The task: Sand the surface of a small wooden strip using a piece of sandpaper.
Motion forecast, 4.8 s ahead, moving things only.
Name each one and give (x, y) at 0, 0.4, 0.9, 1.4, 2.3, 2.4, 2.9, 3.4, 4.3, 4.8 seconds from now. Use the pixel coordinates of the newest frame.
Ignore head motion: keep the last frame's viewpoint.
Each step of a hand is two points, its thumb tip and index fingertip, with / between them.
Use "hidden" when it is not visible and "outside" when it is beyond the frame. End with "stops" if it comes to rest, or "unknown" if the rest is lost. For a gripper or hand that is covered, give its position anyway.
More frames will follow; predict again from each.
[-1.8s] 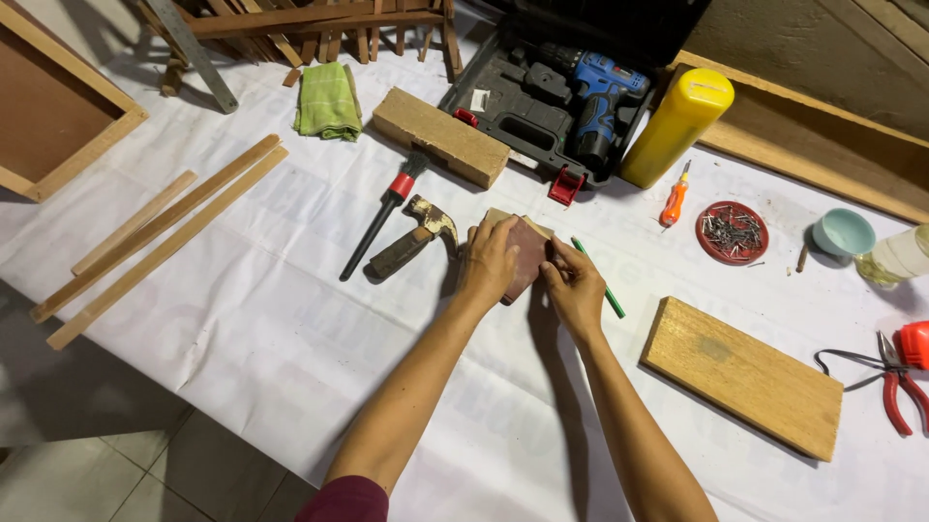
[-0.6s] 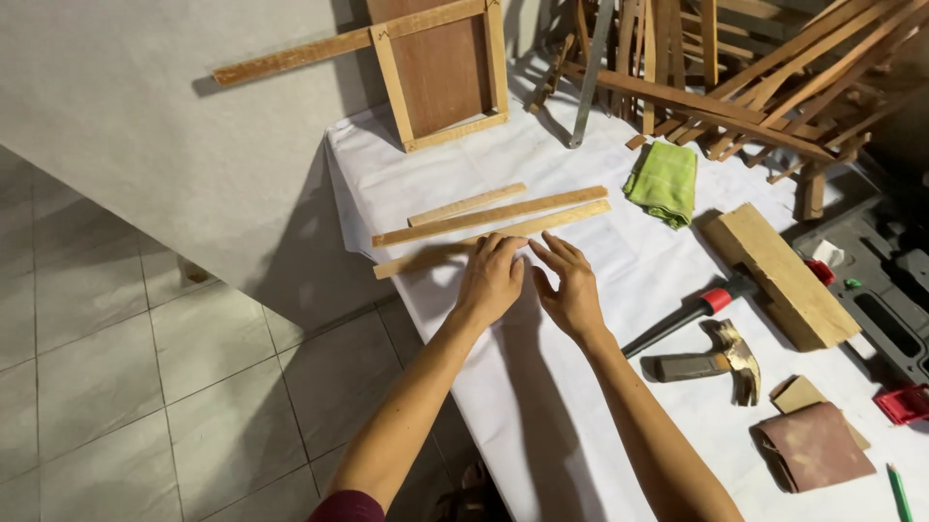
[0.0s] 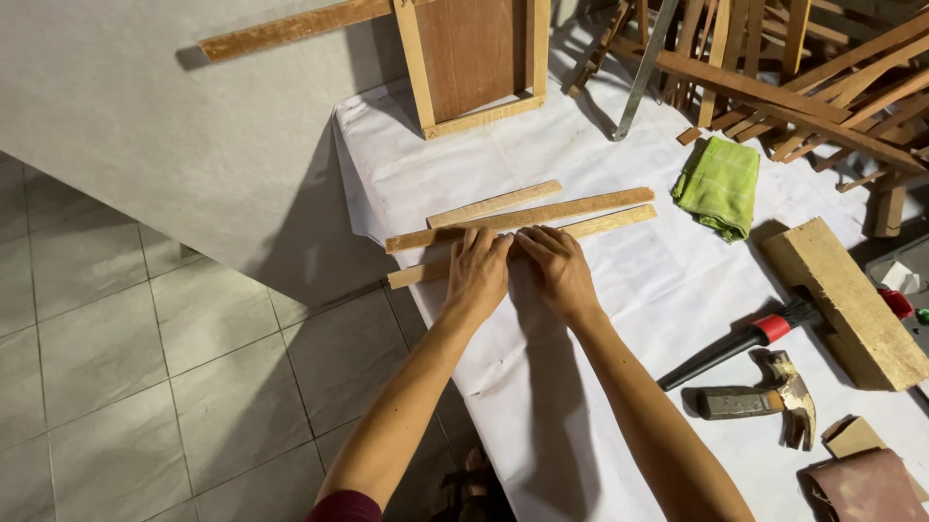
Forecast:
long light wooden strip: (523, 245) (536, 259) (683, 352) outside outside outside outside outside stops
left hand: (502, 259)/(508, 237) (508, 270)/(520, 247) (642, 346)/(669, 333) outside outside outside outside outside outside outside
right hand: (535, 261)/(520, 230) (542, 268)/(531, 244) (692, 370)/(689, 341) outside outside outside outside outside outside outside

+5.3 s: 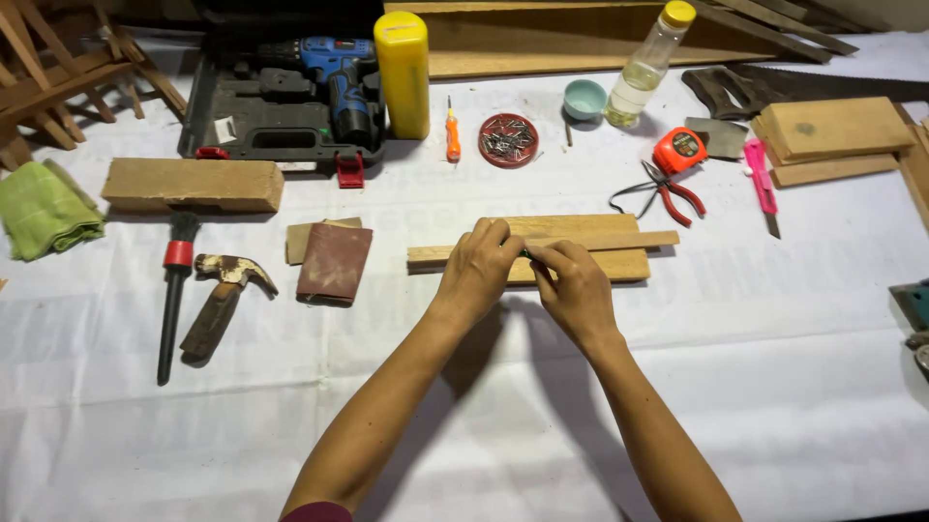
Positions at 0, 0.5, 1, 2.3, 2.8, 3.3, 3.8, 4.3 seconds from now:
green pencil: (524, 252) (592, 292) (617, 322) (635, 308) (635, 308) (635, 308) (616, 309) (672, 302)
orange tape measure: (679, 151) (679, 151) (679, 151) (714, 173) (678, 308) (663, 336) (681, 339) (671, 339)
left hand: (502, 252)/(513, 249) (596, 300)/(601, 300) (636, 282)/(643, 276) (743, 179)/(726, 149) (726, 304)/(692, 295) (690, 308)/(674, 323) (630, 308)/(613, 301) (705, 330)/(669, 294)
right hand: (534, 264)/(531, 248) (610, 319)/(608, 304) (652, 296)/(648, 282) (757, 179)/(765, 155) (734, 301)/(721, 286) (759, 299)/(734, 307) (727, 302)/(710, 309) (695, 307)/(704, 307)

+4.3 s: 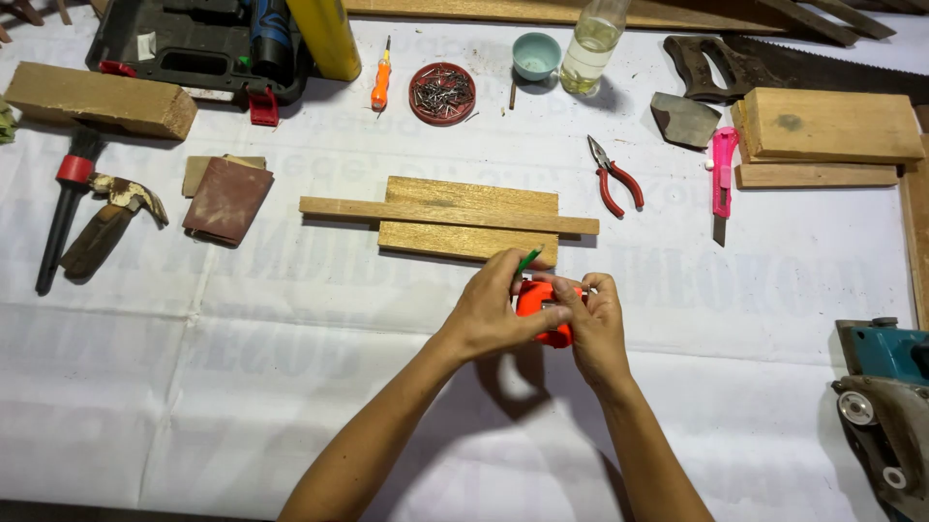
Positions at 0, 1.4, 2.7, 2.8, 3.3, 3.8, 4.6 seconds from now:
green pencil: (520, 270) (520, 202) (529, 189) (515, 188) (466, 184) (461, 183) (429, 185)
orange tape measure: (549, 312) (545, 222) (548, 211) (536, 208) (489, 206) (486, 203) (455, 203)
left hand: (556, 305)/(533, 262) (542, 248)/(536, 215) (532, 230)/(539, 195) (518, 229)/(526, 195) (480, 226)/(480, 194) (475, 225)/(478, 191) (446, 226)/(449, 191)
right hand: (566, 281)/(582, 282) (616, 240)/(614, 237) (601, 216)/(592, 210) (601, 214)/(593, 209) (603, 212)/(594, 209) (517, 244)/(527, 206) (495, 251)/(497, 209)

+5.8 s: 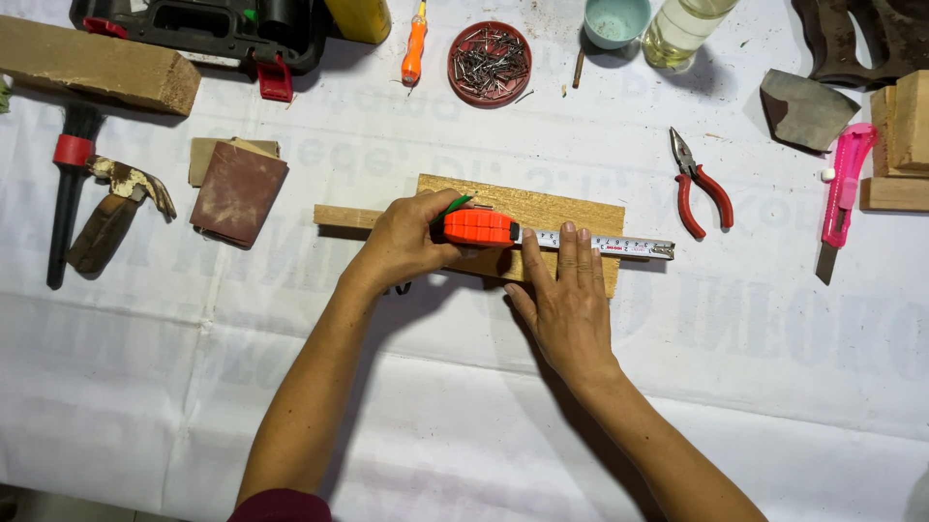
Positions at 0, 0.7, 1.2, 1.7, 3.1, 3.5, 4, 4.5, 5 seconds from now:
green pencil: (449, 209) (443, 207) (441, 206) (439, 206) (417, 221) (418, 199) (490, 131) (489, 146) (488, 156)
left hand: (461, 254)/(470, 217) (458, 256)/(459, 220) (455, 253)/(455, 216) (455, 253)/(453, 219) (446, 257)/(448, 215) (453, 203)/(453, 201) (494, 131)/(532, 110) (508, 175)/(508, 185) (503, 197)/(500, 189)
right hand: (506, 291)/(531, 232) (501, 295)/(526, 234) (501, 297)/(524, 237) (501, 296)/(521, 234) (504, 296)/(508, 239) stops

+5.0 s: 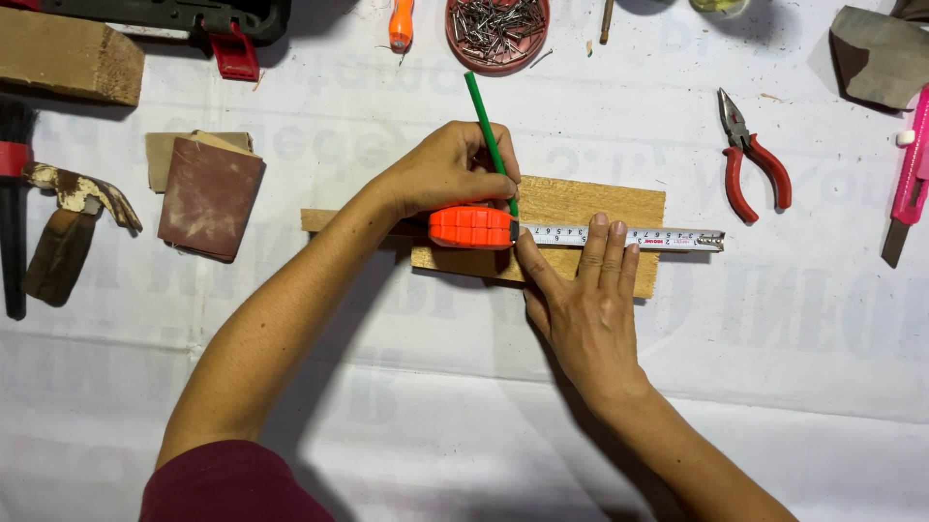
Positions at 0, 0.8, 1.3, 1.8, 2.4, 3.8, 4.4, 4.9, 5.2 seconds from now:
green pencil: (492, 144) (502, 132) (508, 133) (506, 129) (500, 139) (472, 122) (453, 222) (479, 239) (498, 254)
orange tape measure: (472, 228) (470, 227) (470, 227) (471, 226) (472, 218) (471, 205) (485, 196) (515, 193) (531, 193)
left hand: (511, 191)/(508, 183) (521, 177)/(513, 170) (529, 182)/(515, 172) (529, 172)/(510, 164) (527, 177)/(508, 171) (507, 147)/(498, 152) (486, 271)/(472, 215) (503, 276)/(497, 231) (534, 295)/(518, 245)
right hand: (527, 294)/(522, 231) (527, 297)/(525, 229) (529, 295)/(525, 228) (534, 292)/(526, 227) (534, 297)/(527, 231) (535, 298)/(524, 235) (546, 282)/(523, 235) (591, 258)/(577, 237) (606, 270)/(596, 248)

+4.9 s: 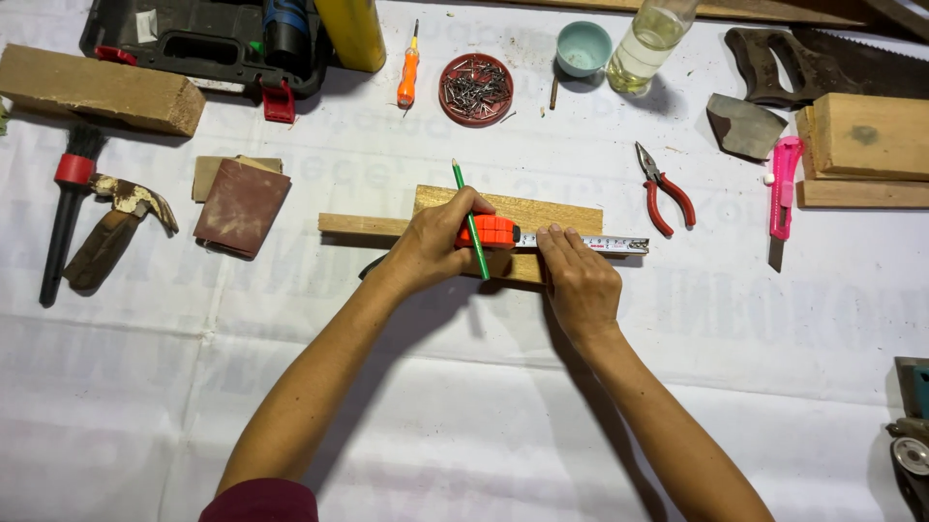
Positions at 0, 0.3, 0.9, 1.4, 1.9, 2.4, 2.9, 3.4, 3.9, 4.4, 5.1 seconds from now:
green pencil: (470, 220) (487, 225) (534, 242) (639, 243) (774, 186) (755, 178) (754, 192) (572, 205) (306, 267) (226, 214) (258, 194)
orange tape measure: (488, 232) (502, 230) (539, 238) (619, 237) (730, 192) (724, 191) (738, 190) (717, 173) (717, 173) hidden hidden
left hand: (488, 252)/(485, 212) (514, 259)/(501, 218) (562, 278)/(554, 235) (672, 287)/(663, 235) (801, 215)/(798, 177) (773, 194)/(771, 168) (780, 222)/(779, 177) (570, 252)/(585, 187) (305, 288)/(296, 260) (221, 231)/(219, 212) (245, 205)/(250, 207)
right hand: (554, 249)/(543, 232) (567, 251)/(558, 232) (604, 265)/(609, 256) (668, 286)/(681, 254) (793, 225)/(811, 205) (767, 224)/(794, 196) (773, 227)/(808, 205) (576, 262)/(573, 229) (334, 308)/(316, 266) (247, 254)/(219, 212) (270, 246)/(244, 195)

